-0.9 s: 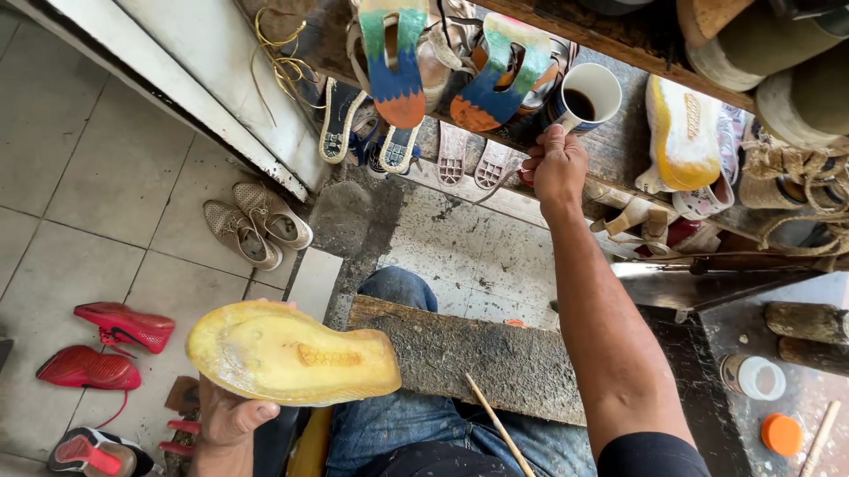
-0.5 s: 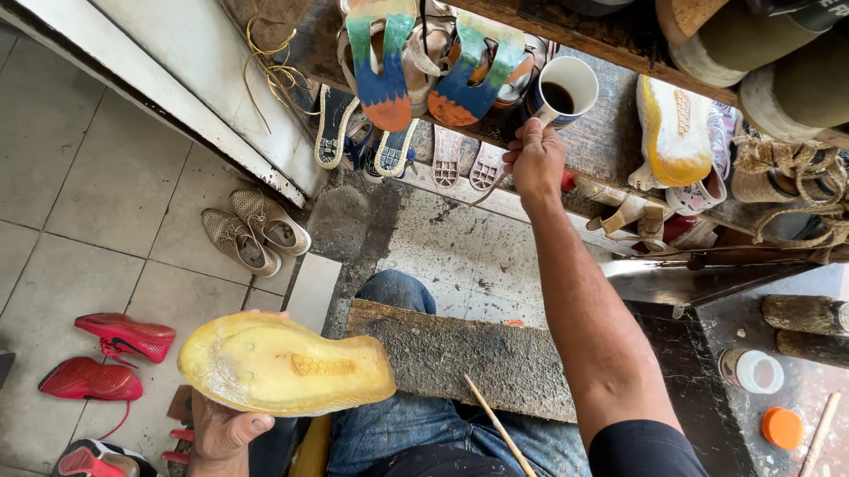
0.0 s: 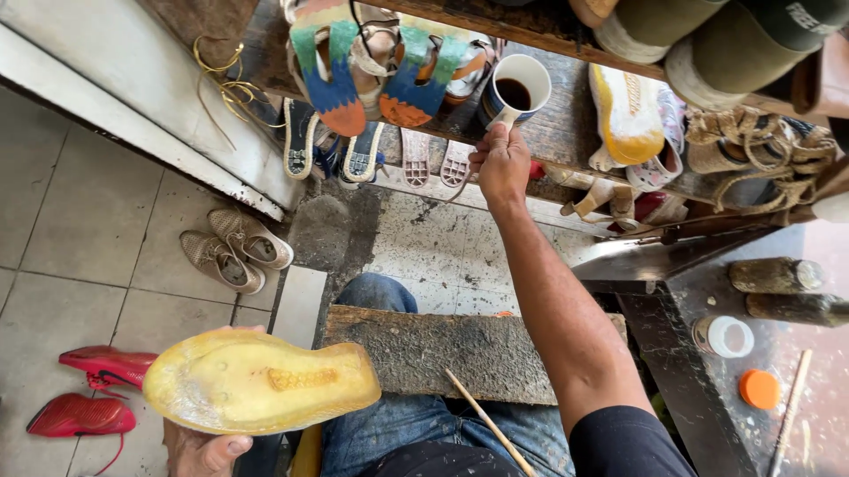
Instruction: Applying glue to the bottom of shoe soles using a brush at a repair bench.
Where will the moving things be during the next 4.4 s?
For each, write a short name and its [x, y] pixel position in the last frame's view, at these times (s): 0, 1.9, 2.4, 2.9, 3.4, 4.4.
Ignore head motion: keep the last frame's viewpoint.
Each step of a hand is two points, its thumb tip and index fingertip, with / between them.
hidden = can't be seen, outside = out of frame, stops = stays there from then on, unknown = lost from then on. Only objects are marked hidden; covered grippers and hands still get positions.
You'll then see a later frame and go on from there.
yellow shoe sole: [260, 384] [275, 393] [258, 407] [244, 400] [257, 395] [559, 387]
blue patterned coffee mug: [516, 90] hidden [571, 199] [512, 100] [507, 124] hidden
long wooden glue brush: [494, 425] [494, 425] [494, 425] [494, 425] [494, 425] outside
left hand: [243, 436]/[224, 336] [258, 470]/[232, 341] [253, 473]/[222, 352] [246, 459]/[213, 346] outside [562, 444]/[547, 339]

